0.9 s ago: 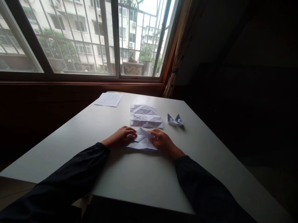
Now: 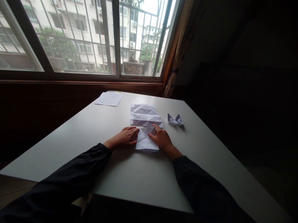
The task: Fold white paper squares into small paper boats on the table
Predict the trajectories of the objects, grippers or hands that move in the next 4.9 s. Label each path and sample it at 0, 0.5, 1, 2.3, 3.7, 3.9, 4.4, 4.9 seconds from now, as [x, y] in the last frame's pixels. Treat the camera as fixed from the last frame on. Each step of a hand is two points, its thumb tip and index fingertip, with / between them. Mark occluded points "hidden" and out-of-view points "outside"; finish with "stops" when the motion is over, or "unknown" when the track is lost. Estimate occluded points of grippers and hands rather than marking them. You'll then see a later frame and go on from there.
left hand: [136, 142]/[141, 131] [138, 141]/[142, 133] [138, 142]/[142, 130] [136, 139]/[138, 131] [140, 145]/[143, 139] [139, 141]/[142, 139] [135, 138]/[137, 133] [135, 137]/[139, 136]
right hand: [150, 134]/[153, 125] [152, 137]/[154, 124] [152, 139]/[142, 132] [144, 145]/[141, 137] [146, 142]/[147, 138] [148, 137]/[147, 137] [150, 139]/[147, 134] [148, 142]/[146, 134]

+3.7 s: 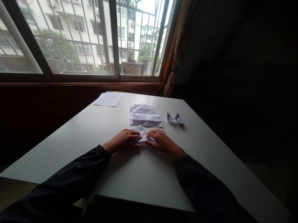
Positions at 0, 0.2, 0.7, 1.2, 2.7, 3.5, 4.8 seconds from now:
left hand: [140, 146]/[143, 139] [139, 142]/[142, 140] [135, 138]/[137, 133] [134, 138]/[138, 137] [132, 136]/[137, 127] [132, 140]/[140, 139] [133, 135]/[133, 130]
right hand: [146, 142]/[147, 139] [148, 138]/[147, 138] [150, 140]/[146, 134] [147, 142]/[145, 135] [150, 141]/[150, 136] [154, 143]/[148, 140] [152, 138]/[150, 132]

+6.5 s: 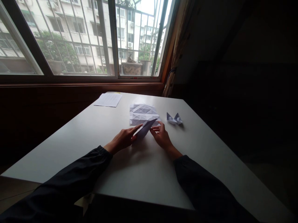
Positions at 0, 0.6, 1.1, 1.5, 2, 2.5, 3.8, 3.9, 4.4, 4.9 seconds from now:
creased white paper sheet: [145, 129] [140, 134] [141, 136] [142, 135] [142, 133] [142, 134] [142, 139] stops
left hand: [135, 136]/[142, 124] [137, 132]/[139, 125] [136, 131]/[139, 129] [135, 132]/[138, 126] [134, 127]/[138, 128] [138, 134]/[139, 131] [139, 146]/[142, 139] [139, 145]/[142, 138] [140, 139]/[143, 133] [138, 145]/[142, 142]
right hand: [150, 129]/[156, 122] [149, 135]/[144, 126] [151, 135]/[145, 128] [151, 133]/[146, 126] [153, 132]/[146, 129] [149, 135]/[147, 129] [144, 141]/[144, 140] [144, 141]/[145, 141] [143, 143]/[142, 139] [144, 153]/[142, 143]

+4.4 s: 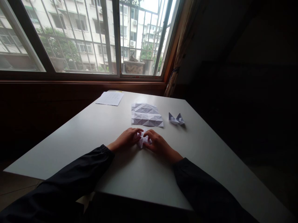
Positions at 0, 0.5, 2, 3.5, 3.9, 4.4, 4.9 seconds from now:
creased white paper sheet: [143, 140] [143, 140] [141, 145] [140, 146] [142, 148] [142, 143] [142, 144]
left hand: [142, 139]/[144, 132] [140, 145]/[144, 141] [141, 134]/[141, 133] [139, 130]/[143, 132] [141, 134]/[143, 131] [138, 136]/[141, 128] [137, 140]/[142, 138]
right hand: [145, 143]/[144, 139] [145, 152]/[143, 143] [143, 143]/[143, 131] [143, 143]/[140, 133] [145, 139]/[140, 133] [147, 137]/[143, 131] [147, 138]/[145, 136]

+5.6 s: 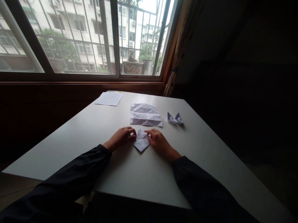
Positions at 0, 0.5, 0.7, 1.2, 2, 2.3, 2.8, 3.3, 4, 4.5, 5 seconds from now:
creased white paper sheet: [141, 141] [141, 140] [141, 140] [141, 138] [141, 136] [140, 135] [141, 136] [141, 136] [141, 135] [142, 132] [141, 138]
left hand: [136, 138]/[136, 136] [133, 139]/[135, 137] [132, 137]/[135, 136] [130, 137]/[134, 138] [138, 143]/[138, 139] [140, 145]/[139, 139] [139, 146]/[138, 139] [139, 146]/[138, 139] [138, 144]/[140, 139] [138, 135]/[140, 131] [133, 135]/[138, 132]
right hand: [149, 137]/[144, 132] [151, 140]/[148, 140] [153, 139]/[149, 139] [154, 139]/[149, 139] [144, 140]/[143, 138] [141, 143]/[141, 139] [150, 137]/[146, 134] [151, 136]/[146, 135] [145, 146]/[142, 138] [149, 133]/[146, 132] [152, 136]/[146, 134]

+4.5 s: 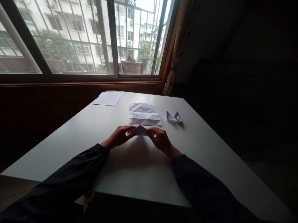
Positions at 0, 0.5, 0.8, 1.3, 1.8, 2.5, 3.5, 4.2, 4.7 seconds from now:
creased white paper sheet: [141, 131] [140, 137] [140, 137] [141, 136] [140, 137] [140, 135] [140, 136] [140, 135] [140, 139]
left hand: [136, 134]/[139, 130] [132, 135]/[137, 131] [130, 136]/[136, 133] [133, 137]/[136, 134] [137, 143]/[139, 136] [132, 133]/[137, 130] [132, 137]/[140, 131] [136, 140]/[139, 131] [138, 145]/[137, 137]
right hand: [148, 132]/[145, 131] [151, 135]/[145, 133] [152, 135]/[147, 135] [148, 137]/[146, 136] [143, 144]/[142, 136] [151, 133]/[148, 133] [146, 137]/[142, 133] [146, 138]/[144, 134] [143, 142]/[146, 140]

